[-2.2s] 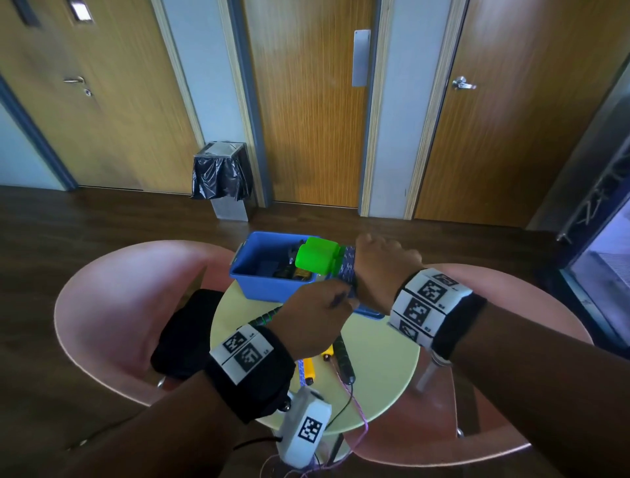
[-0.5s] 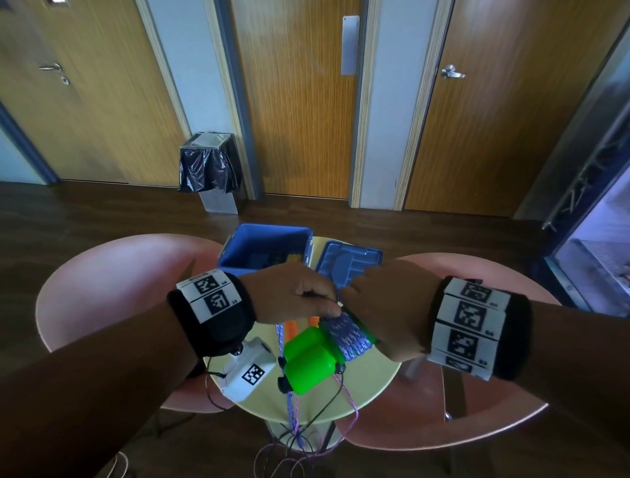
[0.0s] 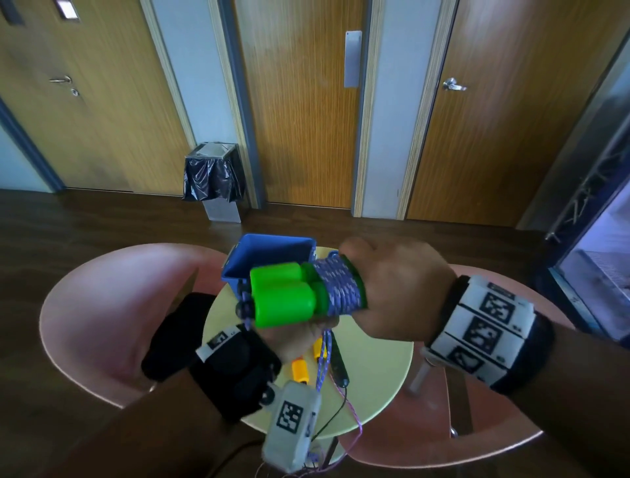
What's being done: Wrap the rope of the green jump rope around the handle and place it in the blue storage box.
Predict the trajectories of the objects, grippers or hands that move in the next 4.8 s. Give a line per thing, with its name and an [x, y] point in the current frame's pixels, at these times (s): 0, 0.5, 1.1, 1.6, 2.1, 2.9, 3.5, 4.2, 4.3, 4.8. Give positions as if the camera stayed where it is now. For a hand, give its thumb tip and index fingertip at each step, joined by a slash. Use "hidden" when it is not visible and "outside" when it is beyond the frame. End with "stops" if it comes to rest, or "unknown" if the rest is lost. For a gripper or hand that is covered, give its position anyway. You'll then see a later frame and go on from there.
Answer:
green jump rope: [323, 289] [316, 233] [342, 283] [346, 316] [357, 308] [343, 235] [334, 231] [349, 319] [346, 328] [353, 336]
right hand: [343, 313]/[346, 275] [336, 255]/[348, 229] [364, 278]/[360, 271] [370, 315]/[356, 288] [380, 317]/[367, 265] [352, 260]/[369, 217] [352, 267]/[374, 238] [395, 317]/[391, 308] [398, 326]/[387, 315] [401, 328]/[387, 302]

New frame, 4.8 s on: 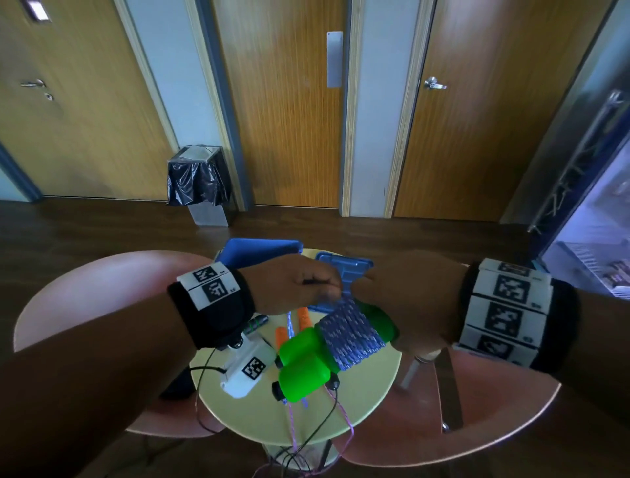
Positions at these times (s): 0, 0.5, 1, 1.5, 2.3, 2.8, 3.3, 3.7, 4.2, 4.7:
green jump rope: [337, 341] [307, 282] [308, 234] [317, 268] [333, 329] [339, 327] [295, 253] [302, 255] [315, 266] [324, 326]
left hand: [342, 289]/[338, 300] [329, 290]/[324, 275] [331, 283]/[329, 297] [337, 306]/[322, 312] [346, 288]/[324, 301] [334, 274]/[331, 295] [320, 274]/[341, 284] [340, 282]/[347, 307] [338, 298]/[331, 310] [340, 291]/[345, 293]
right hand: [384, 331]/[370, 306] [337, 312]/[341, 277] [339, 261]/[355, 241] [358, 304]/[358, 300] [355, 308]/[344, 275] [342, 249]/[361, 287] [342, 229]/[340, 260] [347, 227]/[355, 259] [328, 260]/[351, 259] [326, 266]/[349, 278]

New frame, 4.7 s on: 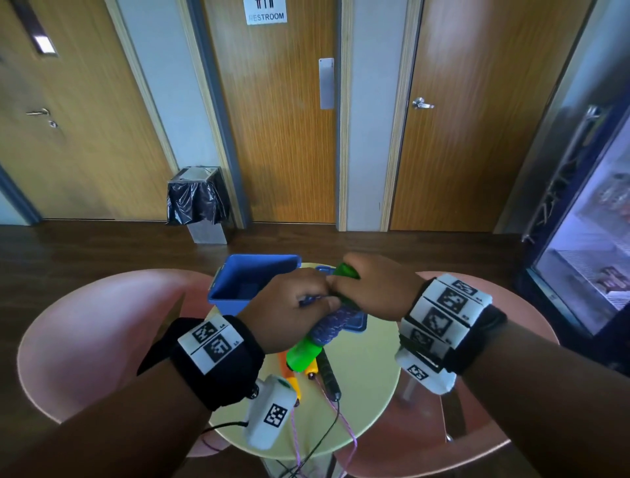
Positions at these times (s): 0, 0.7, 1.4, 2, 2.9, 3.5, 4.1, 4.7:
green jump rope: [324, 331] [333, 302] [335, 327] [347, 331] [225, 317] [183, 294] [173, 296] [166, 306]
left hand: [337, 297]/[343, 299] [306, 278]/[306, 300] [323, 283]/[308, 307] [308, 287]/[308, 299] [214, 272]/[211, 278] [181, 252]/[174, 252] [170, 255]/[168, 256] [166, 263]/[161, 261]
right hand: [323, 275]/[346, 285] [321, 316]/[314, 291] [317, 269]/[313, 298] [348, 277]/[310, 316] [218, 260]/[200, 289] [182, 244]/[172, 268] [176, 248]/[168, 274] [166, 253]/[153, 280]

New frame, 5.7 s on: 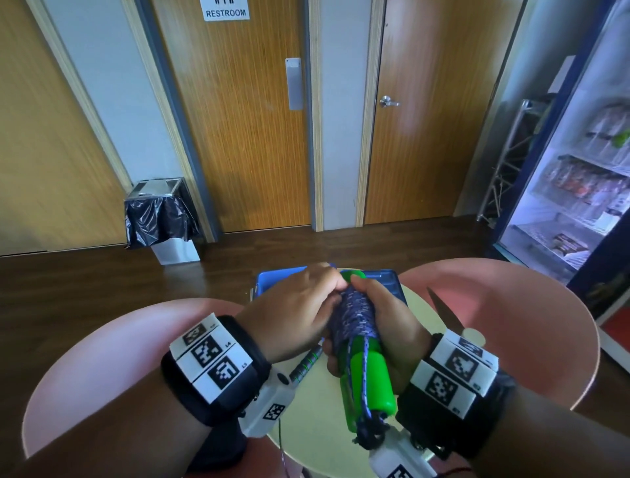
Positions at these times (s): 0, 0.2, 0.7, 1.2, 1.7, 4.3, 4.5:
green jump rope: [357, 338] [361, 334] [359, 345] [352, 357] [361, 354] [281, 307] [281, 307]
left hand: [338, 292]/[340, 290] [345, 286]/[338, 289] [326, 295]/[334, 296] [332, 312]/[318, 320] [351, 300]/[349, 306] unknown
right hand: [344, 277]/[321, 320] [348, 273]/[325, 315] [339, 272]/[319, 320] [334, 289]/[319, 337] [353, 275]/[346, 316] unknown

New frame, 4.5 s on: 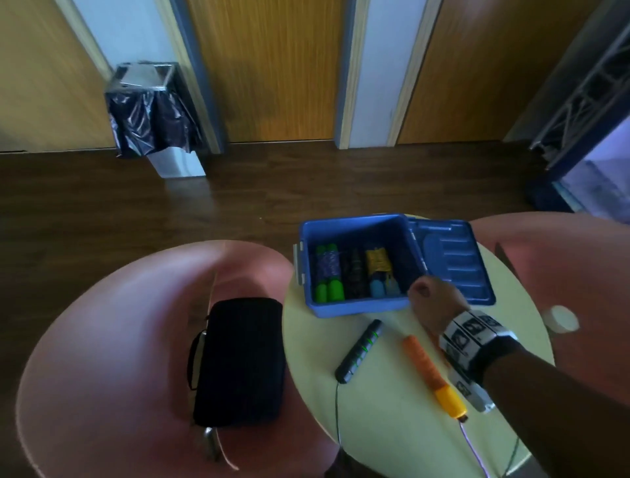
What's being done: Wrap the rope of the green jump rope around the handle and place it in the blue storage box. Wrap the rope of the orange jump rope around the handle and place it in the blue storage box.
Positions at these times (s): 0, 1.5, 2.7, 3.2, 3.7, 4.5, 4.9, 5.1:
orange jump rope: [435, 378] hidden outside [601, 405] outside [397, 407] [400, 395] [418, 363]

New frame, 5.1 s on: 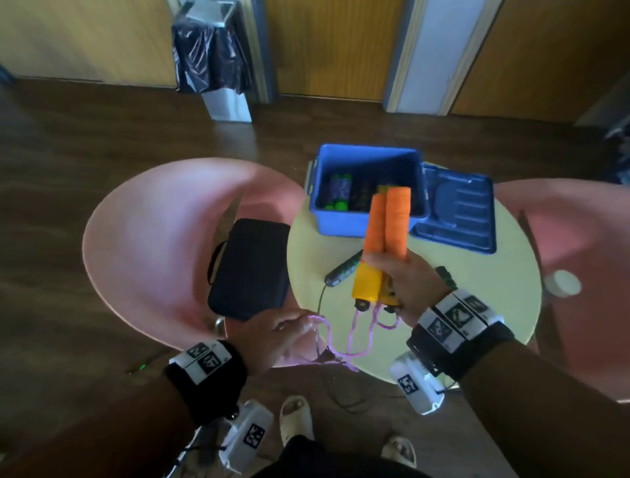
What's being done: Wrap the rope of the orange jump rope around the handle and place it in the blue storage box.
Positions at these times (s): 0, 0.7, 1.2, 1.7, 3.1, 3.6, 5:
orange jump rope: [384, 246] [491, 299] outside [597, 301] [496, 344] [545, 295] [561, 258]
left hand: [309, 320]/[321, 324] [441, 327]/[442, 349] [431, 345]/[414, 365] [531, 240]/[544, 277] [471, 362]/[451, 364] [551, 338]/[546, 279] [501, 223]/[518, 256]
right hand: [362, 259]/[366, 261] [490, 341]/[471, 318] outside [572, 336]/[508, 299] [477, 391]/[469, 370] [528, 285]/[455, 287] [570, 295]/[563, 275]

